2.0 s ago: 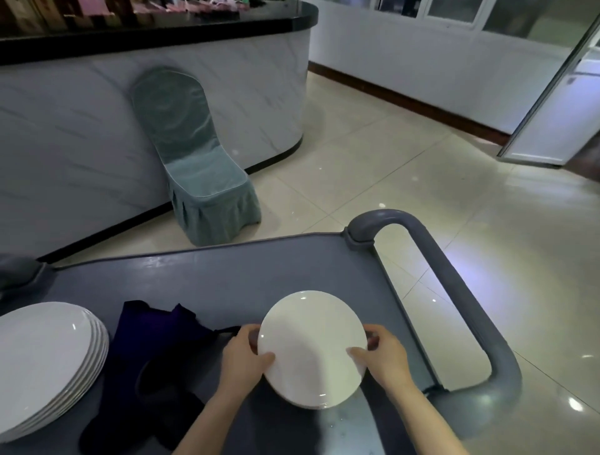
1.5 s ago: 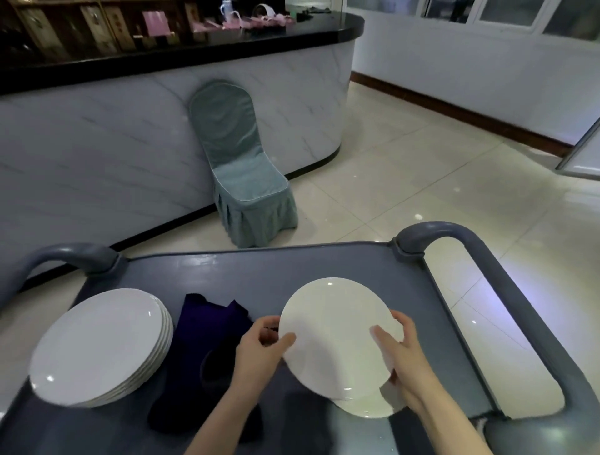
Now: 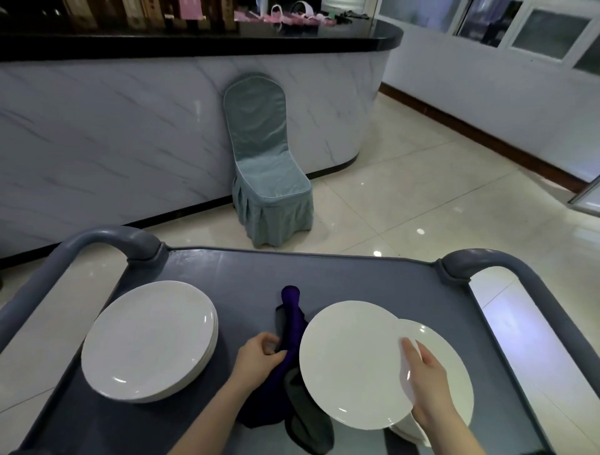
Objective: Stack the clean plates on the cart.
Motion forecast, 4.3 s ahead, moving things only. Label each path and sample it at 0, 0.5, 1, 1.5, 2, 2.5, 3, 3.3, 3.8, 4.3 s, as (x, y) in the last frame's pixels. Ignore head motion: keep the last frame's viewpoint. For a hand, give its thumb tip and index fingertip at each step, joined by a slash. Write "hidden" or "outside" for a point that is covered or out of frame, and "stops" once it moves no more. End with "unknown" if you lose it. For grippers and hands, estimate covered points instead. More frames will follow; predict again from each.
white round plate: (357, 364) (352, 364) (336, 347) (326, 345) (323, 341) (325, 340) (337, 336) (331, 346) (320, 354) (344, 373)
dark purple and gray cloth: (289, 371) (279, 384) (313, 361) (309, 361) (304, 363) (298, 371) (290, 368) (285, 362) (292, 357) (277, 374)
left hand: (287, 351)/(279, 340) (279, 370)/(272, 365) (340, 408)/(337, 388) (352, 381)/(363, 337) (361, 391)/(373, 349) (350, 388)/(363, 347) (342, 390)/(351, 350) (328, 328)/(329, 285) (355, 340)/(352, 290) (334, 305)/(329, 297)
right hand: (401, 343)/(392, 340) (397, 340)/(387, 340) (375, 326)/(362, 331) (373, 322)/(355, 325) (386, 319)/(362, 328) (385, 315)/(366, 330) (401, 308)/(380, 319) (388, 309)/(370, 326) (376, 315)/(353, 323) (364, 307)/(350, 309)

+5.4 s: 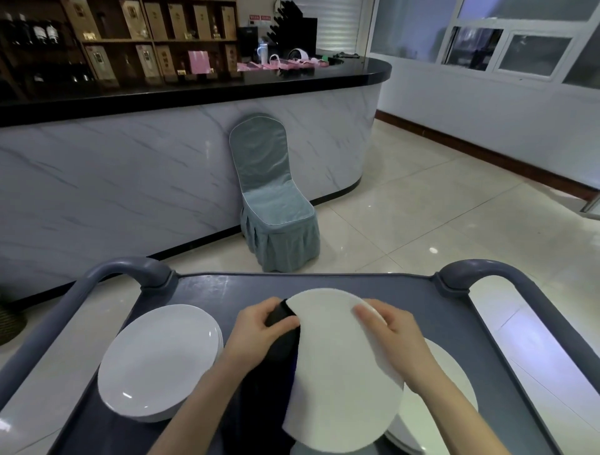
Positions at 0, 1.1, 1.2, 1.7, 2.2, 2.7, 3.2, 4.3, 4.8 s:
white round plate: (335, 370) (331, 365) (330, 347) (326, 348) (325, 341) (327, 363) (332, 348) (324, 327) (339, 358)
dark purple and gray cloth: (264, 383) (264, 384) (268, 383) (267, 385) (265, 385) (262, 388) (265, 386) (282, 384) (268, 385)
left hand: (297, 318)/(292, 317) (296, 311)/(297, 316) (282, 313)/(287, 316) (278, 313)/(283, 318) (279, 301)/(284, 306) (310, 307)/(306, 312) (288, 306)/(291, 312) (277, 296)/(285, 305) (307, 302)/(302, 312)
right hand: (356, 303)/(343, 310) (345, 299)/(350, 322) (363, 295)/(364, 318) (361, 295)/(361, 320) (358, 285)/(360, 311) (331, 300)/(332, 311) (361, 291)/(369, 316) (375, 294)/(371, 324) (338, 291)/(371, 312)

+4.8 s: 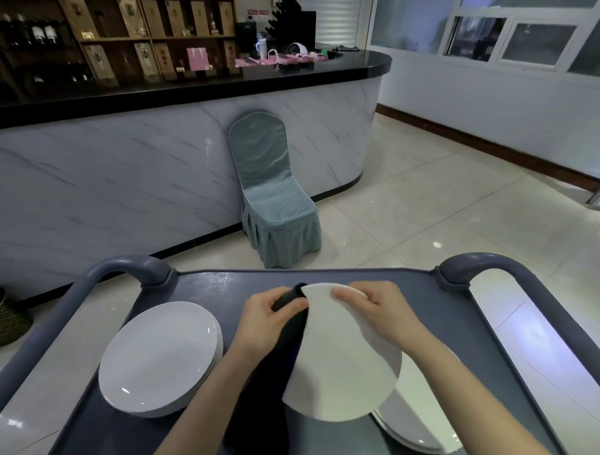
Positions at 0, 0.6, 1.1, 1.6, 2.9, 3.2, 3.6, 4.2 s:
white round plate: (336, 353) (329, 344) (329, 352) (321, 327) (317, 308) (321, 350) (321, 299) (329, 345)
dark purple and gray cloth: (264, 380) (266, 374) (262, 378) (262, 377) (279, 381) (255, 394) (278, 377) (255, 391)
left hand: (303, 298)/(299, 308) (286, 299)/(288, 307) (296, 300)/(294, 308) (280, 287)/(282, 297) (267, 295)/(278, 302) (298, 296)/(291, 308) (265, 291)/(276, 303) (296, 288)/(283, 308)
right hand: (334, 286)/(367, 306) (341, 281)/(367, 308) (336, 288)/(364, 314) (347, 278)/(345, 283) (366, 282)/(357, 306) (327, 290)/(331, 298) (372, 274)/(363, 300) (329, 284)/(329, 290)

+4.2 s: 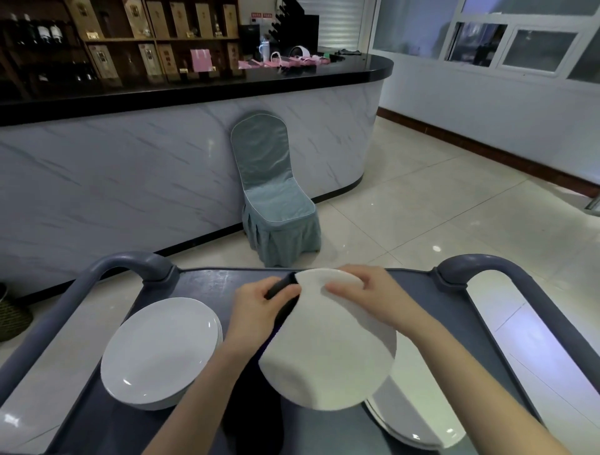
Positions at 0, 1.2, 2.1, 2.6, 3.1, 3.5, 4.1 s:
white round plate: (327, 340) (296, 301) (327, 323) (334, 319) (341, 284) (346, 284) (330, 295)
dark purple and gray cloth: (255, 383) (274, 354) (279, 340) (272, 336) (283, 354) (277, 350) (285, 338)
left hand: (296, 283)/(283, 303) (266, 261)/(286, 273) (320, 294)/(319, 259) (310, 305)/(312, 266) (341, 350)/(345, 309) (329, 347)/(336, 307) (340, 336)/(349, 295)
right hand: (328, 280)/(328, 286) (311, 334)/(298, 304) (344, 301)/(330, 304) (366, 296)/(350, 294) (379, 274)/(363, 270) (382, 274)/(370, 270) (354, 286)/(335, 283)

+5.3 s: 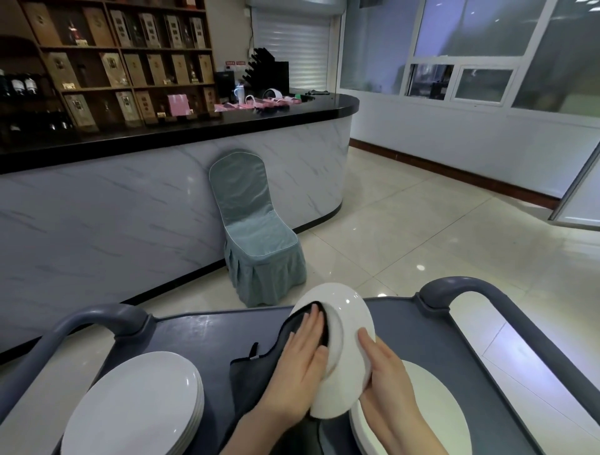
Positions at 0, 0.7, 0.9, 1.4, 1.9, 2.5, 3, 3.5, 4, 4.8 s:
white round plate: (331, 351) (348, 339) (337, 352) (311, 325) (241, 359) (152, 404) (145, 413) (128, 406) stops
white round plate: (414, 415) (414, 415) (414, 415) (414, 415) (414, 415) (414, 415) (414, 415) (414, 415) (402, 426) (394, 402)
dark purple and gray cloth: (272, 375) (277, 375) (273, 380) (272, 416) stops
left hand: (323, 343)/(321, 309) (345, 365)/(337, 328) (334, 350)/(328, 313) (277, 310)/(286, 305) (187, 362)/(183, 342) (76, 433)/(88, 400) (69, 438)/(63, 412) (276, 375)/(281, 365) (364, 416)/(362, 389) (350, 394)/(351, 370)
right hand: (359, 329)/(340, 325) (371, 324)/(355, 322) (365, 333)/(349, 330) (322, 350)/(307, 335) (289, 357)/(303, 335) (199, 393)/(192, 374) (193, 398)/(189, 381) (356, 390)/(352, 381) (459, 445)/(464, 419) (437, 404)/(439, 377)

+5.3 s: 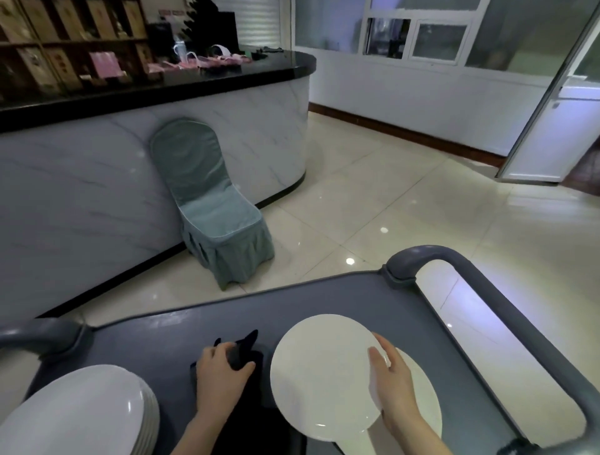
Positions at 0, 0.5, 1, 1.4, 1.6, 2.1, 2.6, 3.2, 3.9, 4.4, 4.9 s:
white round plate: (330, 376) (300, 374) (290, 359) (293, 355) (291, 357) (300, 356) (287, 364) (285, 372) (278, 387) (291, 412) (296, 395)
dark purple and gray cloth: (246, 399) (241, 392) (249, 398) (234, 397) (239, 411) (227, 392) (234, 397) (241, 424) (234, 426) outside (204, 443)
left hand: (251, 365)/(237, 351) (300, 404)/(301, 399) (316, 411)/(336, 371) (280, 375)/(281, 343) (308, 408)/(327, 364) (270, 371)/(280, 334) (285, 345)/(289, 306) (294, 348)/(297, 308) (292, 352)/(297, 307) (282, 347)/(269, 346) (258, 327)/(245, 345)
right hand: (372, 353)/(367, 337) (341, 342)/(330, 341) (336, 328)/(323, 332) (346, 318)/(335, 337) (347, 318)/(328, 326) (355, 315)/(340, 336) (341, 320)/(322, 333) (337, 326)/(320, 336) (313, 328)/(297, 325) (285, 343)/(271, 329) (300, 329)/(286, 321)

